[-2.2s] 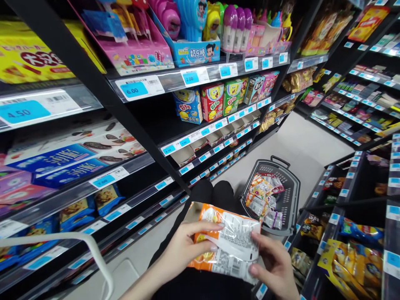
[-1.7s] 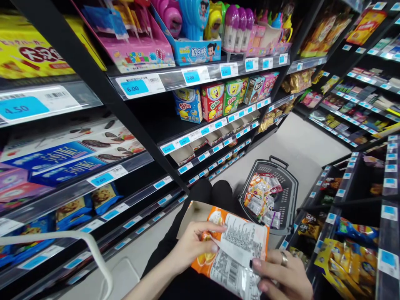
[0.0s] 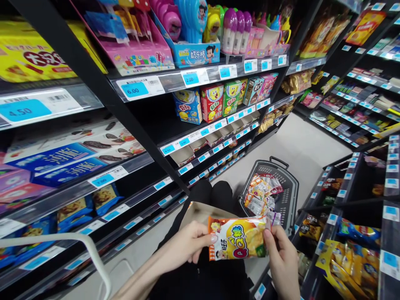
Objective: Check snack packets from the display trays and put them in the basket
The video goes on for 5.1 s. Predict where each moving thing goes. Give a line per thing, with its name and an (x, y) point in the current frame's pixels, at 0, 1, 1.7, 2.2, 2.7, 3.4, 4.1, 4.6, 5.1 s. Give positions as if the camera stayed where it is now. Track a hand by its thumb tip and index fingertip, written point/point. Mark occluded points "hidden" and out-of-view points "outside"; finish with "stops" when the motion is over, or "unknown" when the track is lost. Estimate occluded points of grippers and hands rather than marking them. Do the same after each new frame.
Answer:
orange QQ candy packet: (238, 238) (230, 225) (235, 240) (235, 239) (240, 241) (231, 245) (229, 236) (228, 236) (222, 233)
left hand: (221, 234)/(214, 252) (226, 229)/(237, 217) (218, 240)/(220, 222) (215, 224)/(216, 235) (214, 224)/(219, 222) (212, 220)/(209, 232) (208, 212)/(217, 221) (207, 215)/(205, 229) (202, 205)/(199, 224)
right hand: (263, 231)/(263, 244) (244, 237)/(240, 229) (257, 238)/(256, 240) (261, 238)/(259, 246) (267, 230)/(264, 229) (255, 236)/(250, 230) (251, 223)/(240, 225) (251, 223)/(242, 229) (243, 228)/(232, 237)

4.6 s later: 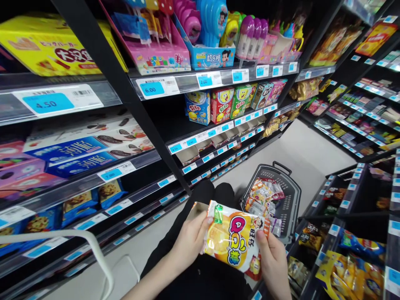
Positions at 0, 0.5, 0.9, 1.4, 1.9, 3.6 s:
orange QQ candy packet: (234, 239) (228, 235) (229, 252) (237, 252) (232, 213) hidden
empty cardboard display tray: (198, 212) (198, 212) (198, 212) (198, 212) (198, 212) (214, 230)
left hand: (213, 216)/(210, 231) (209, 206)/(204, 224) (189, 219)/(197, 234) (225, 267)/(243, 234) (220, 213)/(217, 193) (191, 219)/(197, 211)
right hand: (258, 228)/(247, 233) (250, 232)/(238, 241) (243, 277)/(235, 264) (265, 233)/(265, 215) (251, 235)/(267, 213) (273, 197)/(274, 196)

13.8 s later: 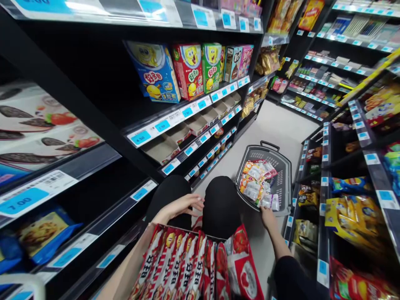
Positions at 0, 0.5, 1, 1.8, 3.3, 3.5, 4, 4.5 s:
gray shopping basket: (265, 178) (257, 186) stops
red QQ candy packet: (242, 265) (242, 265) (256, 249) (206, 170) (209, 180) (213, 177) stops
left hand: (203, 198)/(205, 201) (202, 202)/(203, 203) (183, 208)/(203, 194) (199, 171)/(200, 164) (198, 173)/(203, 171) (201, 174)/(205, 172) (200, 171)/(202, 169) (199, 171)/(201, 169)
right hand: (259, 211)/(260, 207) (249, 223)/(246, 226) (277, 248)/(264, 260) (213, 178)/(226, 159) (226, 175)/(225, 176) (228, 175)/(226, 175) (227, 175)/(225, 178) (226, 175)/(225, 178)

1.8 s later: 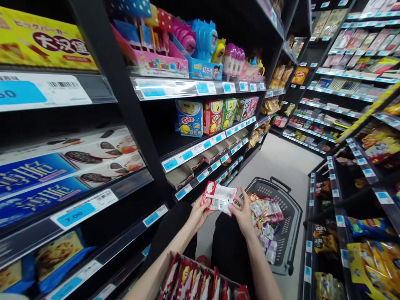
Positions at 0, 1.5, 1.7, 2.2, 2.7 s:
red QQ candy packet: (221, 197) (222, 209) stops
left hand: (215, 198)/(214, 191) (212, 201)/(216, 199) (214, 202)/(218, 200) (213, 199)/(214, 197) (213, 199)/(214, 197)
right hand: (228, 207)/(239, 188) (239, 205)/(237, 205) (240, 205)/(238, 205) (239, 205)/(237, 208) (238, 205)/(236, 208)

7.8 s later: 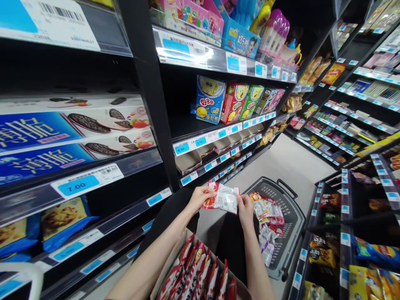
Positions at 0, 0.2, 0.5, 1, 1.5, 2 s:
left hand: (214, 188)/(215, 186) (214, 188)/(216, 186) (216, 188)/(218, 187) (214, 186)/(216, 184) (226, 198)/(229, 196) (221, 196)/(221, 183)
right hand: (238, 195)/(236, 198) (238, 194)/(236, 196) (241, 193)/(239, 195) (241, 193)/(239, 194) (221, 202)/(222, 207) (239, 196)/(242, 188)

